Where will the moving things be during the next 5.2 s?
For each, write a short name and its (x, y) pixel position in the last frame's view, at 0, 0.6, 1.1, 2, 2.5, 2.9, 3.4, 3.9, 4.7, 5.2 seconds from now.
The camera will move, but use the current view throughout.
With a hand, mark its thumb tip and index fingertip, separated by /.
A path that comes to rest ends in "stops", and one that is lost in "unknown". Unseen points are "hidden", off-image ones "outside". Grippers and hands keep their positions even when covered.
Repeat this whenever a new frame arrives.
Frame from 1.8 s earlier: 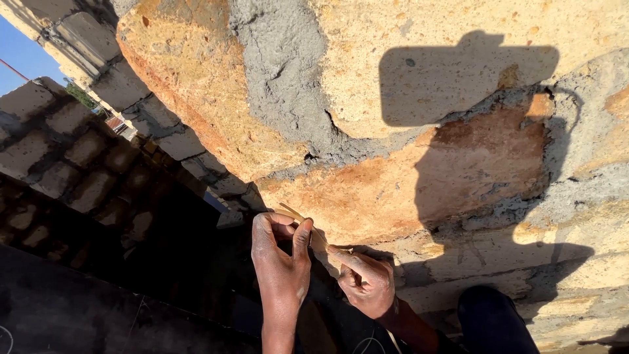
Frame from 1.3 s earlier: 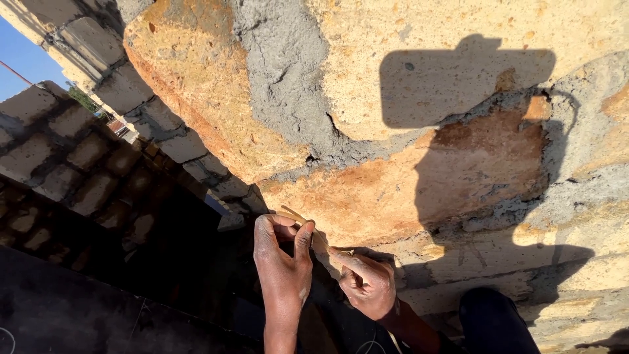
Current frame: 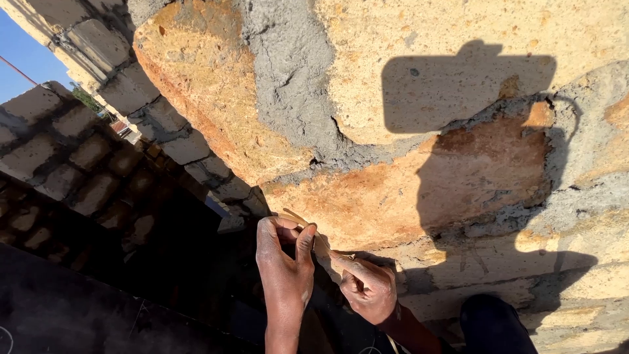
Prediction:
right hand: (346, 269)/(335, 253) (350, 269)/(335, 254) (350, 271)/(331, 257) (347, 272)/(334, 256) (347, 273)/(335, 256) (350, 274)/(334, 257) (352, 272)/(336, 255) (352, 270)/(336, 260) (350, 278)/(344, 237) (356, 280)/(340, 245)

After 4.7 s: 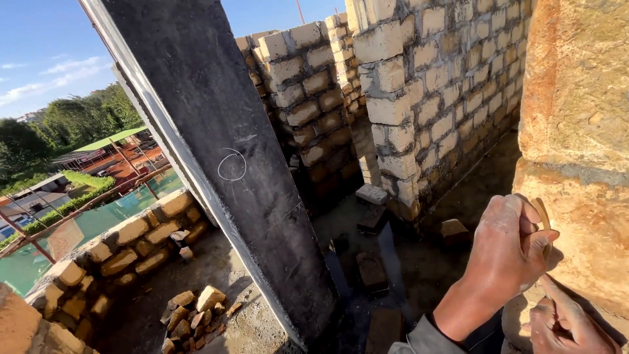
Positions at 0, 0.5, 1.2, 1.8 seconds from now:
thin yellowish water-level tube: (546, 256) (549, 255) (549, 251) (569, 259)
left hand: (555, 234)/(538, 230) (559, 237)/(538, 227) (568, 222)/(532, 229) (578, 235)/(551, 234)
right hand: (528, 310)/(546, 269) (528, 318)/(529, 274) (565, 296)/(549, 269) (563, 305)/(570, 282)

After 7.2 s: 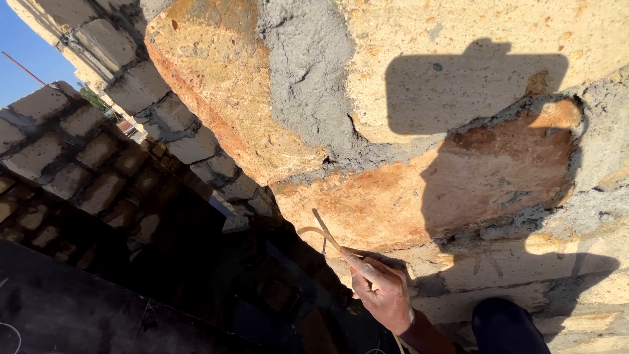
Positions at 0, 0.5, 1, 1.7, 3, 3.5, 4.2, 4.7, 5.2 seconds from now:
thin yellowish water-level tube: (336, 246) (334, 247) (332, 247) (329, 241) (325, 234) stops

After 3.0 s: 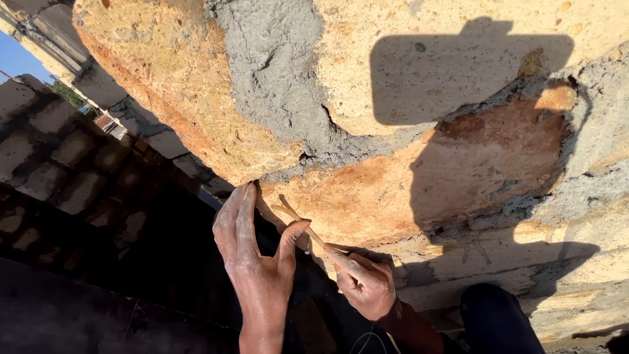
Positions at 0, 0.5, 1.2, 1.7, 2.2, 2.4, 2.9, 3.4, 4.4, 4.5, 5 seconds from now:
left hand: (303, 224)/(253, 190) (302, 223)/(257, 189) (303, 223)/(256, 188) (302, 224)/(255, 189) (300, 223)/(256, 190) (298, 223)/(253, 191) (296, 223)/(253, 192) (297, 222)/(254, 191) (287, 220)/(248, 194) stops

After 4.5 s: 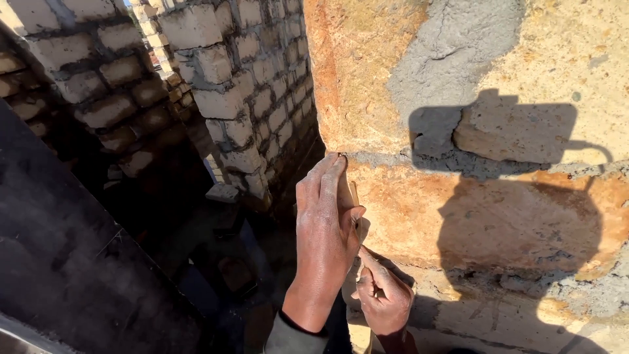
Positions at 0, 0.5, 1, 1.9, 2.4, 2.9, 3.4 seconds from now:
thin yellowish water-level tube: (358, 234) (360, 234) (359, 232) (357, 241) (358, 237) (350, 248) (348, 241)
left hand: (362, 200)/(343, 163) (359, 201)/(342, 162) (360, 201)/(341, 161) (349, 232)/(328, 175) (352, 234)/(331, 174) (355, 229)/(334, 170) (353, 229)/(331, 166)
right hand: (370, 270)/(362, 251) (371, 271)/(364, 249) (371, 271)/(364, 249) (356, 283)/(357, 239) (361, 282)/(349, 253) unknown

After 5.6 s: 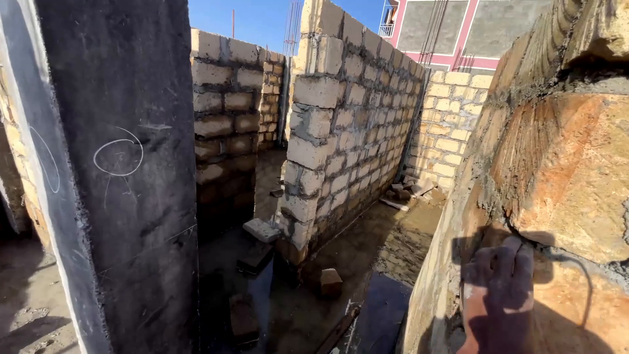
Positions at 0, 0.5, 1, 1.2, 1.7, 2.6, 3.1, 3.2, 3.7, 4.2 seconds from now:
thin yellowish water-level tube: hidden hidden (526, 335) (540, 332) (567, 335) (551, 334) (547, 334) (554, 333) stops

